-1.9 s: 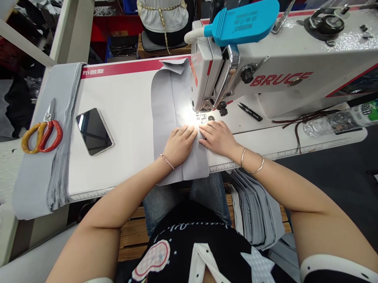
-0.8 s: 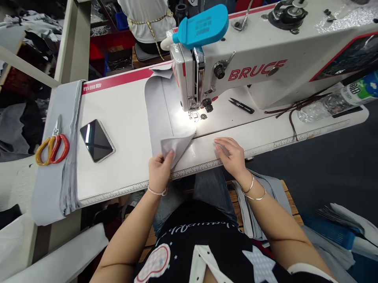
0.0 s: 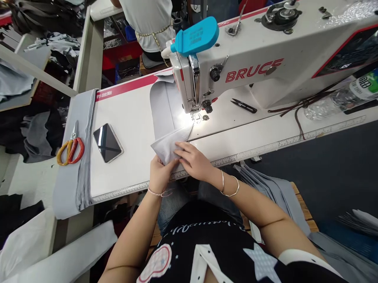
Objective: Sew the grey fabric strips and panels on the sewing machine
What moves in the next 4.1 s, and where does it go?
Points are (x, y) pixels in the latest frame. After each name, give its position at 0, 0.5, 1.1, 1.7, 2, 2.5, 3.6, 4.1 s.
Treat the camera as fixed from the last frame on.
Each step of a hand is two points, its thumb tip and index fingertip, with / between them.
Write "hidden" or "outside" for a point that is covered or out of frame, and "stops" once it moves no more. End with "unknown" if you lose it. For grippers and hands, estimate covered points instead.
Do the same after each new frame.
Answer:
long grey fabric panel: (169, 124) (169, 121) (168, 118) stops
left hand: (180, 157)/(173, 149) (167, 151)/(165, 151) (165, 139)/(159, 144) (164, 127)/(159, 132) (159, 124)/(158, 129) (176, 144)/(178, 143) (193, 145)/(196, 136) (192, 143)/(195, 134)
right hand: (181, 158)/(171, 152) (194, 132)/(188, 119) (189, 128)/(193, 126) (190, 128)/(194, 127) (189, 128)/(195, 127) (192, 127)/(193, 128) (200, 141)/(196, 136) (197, 143)/(195, 136)

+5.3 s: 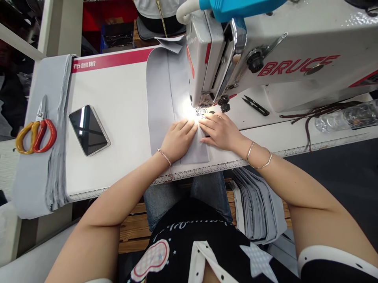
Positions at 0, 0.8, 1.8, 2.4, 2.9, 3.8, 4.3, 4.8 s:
long grey fabric panel: (172, 102) (172, 100) (171, 97) (171, 93) (170, 94) (170, 88) stops
left hand: (194, 135)/(198, 127) (194, 136)/(199, 128) (192, 139)/(197, 130) (190, 134)/(196, 127) (191, 137)/(196, 130) (186, 135)/(194, 129) (185, 133)/(194, 127) (195, 139)/(196, 128)
right hand: (198, 141)/(198, 126) (199, 141)/(197, 127) (200, 143)/(199, 128) (198, 141)/(197, 123) (199, 145)/(198, 127) (197, 142)/(197, 125) (200, 139)/(197, 127) (201, 128)/(197, 130)

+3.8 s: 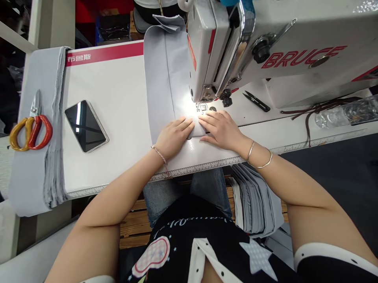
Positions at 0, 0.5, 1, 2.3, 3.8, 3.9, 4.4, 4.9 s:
left hand: (187, 131)/(194, 125) (186, 129)/(195, 122) (195, 135)/(196, 124) (192, 119)/(186, 127) (189, 129)/(188, 132) (189, 129)/(188, 132) (187, 126)/(189, 128) (190, 134)/(196, 125)
right hand: (198, 138)/(198, 121) (201, 135)/(198, 123) (201, 123)/(198, 126) (200, 117)/(197, 109) (203, 127)/(203, 131) (203, 127)/(204, 132) (201, 123)/(202, 129) (202, 128)/(198, 126)

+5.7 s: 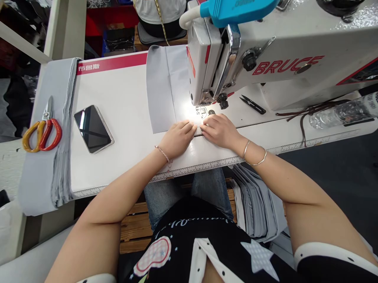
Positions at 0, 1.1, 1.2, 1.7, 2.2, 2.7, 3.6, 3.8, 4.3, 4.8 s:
left hand: (193, 135)/(196, 127) (194, 130)/(196, 120) (194, 129)/(195, 121) (195, 125)/(193, 124) (194, 123)/(196, 122) (192, 123)/(196, 121) stops
right hand: (202, 129)/(201, 128) (200, 128)/(201, 122) (200, 128)/(202, 122) (200, 127)/(202, 121) (199, 127)/(201, 118) stops

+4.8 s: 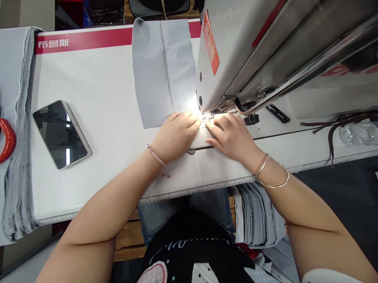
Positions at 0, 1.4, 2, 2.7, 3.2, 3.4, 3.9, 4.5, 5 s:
long grey fabric panel: (165, 71) (165, 70) (165, 70) (160, 52) (163, 46) (162, 49) (126, 80) (108, 137) (112, 139)
left hand: (195, 129)/(199, 126) (195, 128)/(201, 124) (194, 127)/(202, 122) (166, 91)/(172, 94) (160, 88)/(176, 73) (160, 89)/(174, 74) (146, 128)/(145, 123) (157, 165)/(165, 148) (156, 167)/(162, 148)
right hand: (206, 140)/(206, 123) (206, 139)/(206, 124) (205, 139)/(205, 125) (172, 133)/(173, 122) (161, 117)/(160, 114) (161, 117)/(160, 114) (177, 150)/(176, 149) (210, 173)/(203, 168) (208, 171)/(200, 167)

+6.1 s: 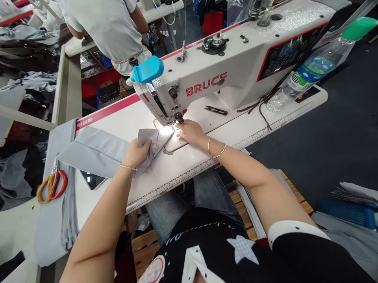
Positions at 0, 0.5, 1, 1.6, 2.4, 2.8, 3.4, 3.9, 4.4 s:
left hand: (151, 140)/(149, 145) (157, 152)/(160, 151) (163, 152)/(159, 154) (173, 147)/(174, 138) (172, 151)/(176, 142) (172, 150)/(176, 142) (172, 149)/(176, 141) (171, 147)/(176, 140) (171, 144)/(175, 138)
right hand: (177, 135)/(175, 129) (174, 135)/(176, 132) (173, 131)/(175, 133) (177, 134)/(178, 136) (179, 140)/(176, 141) stops

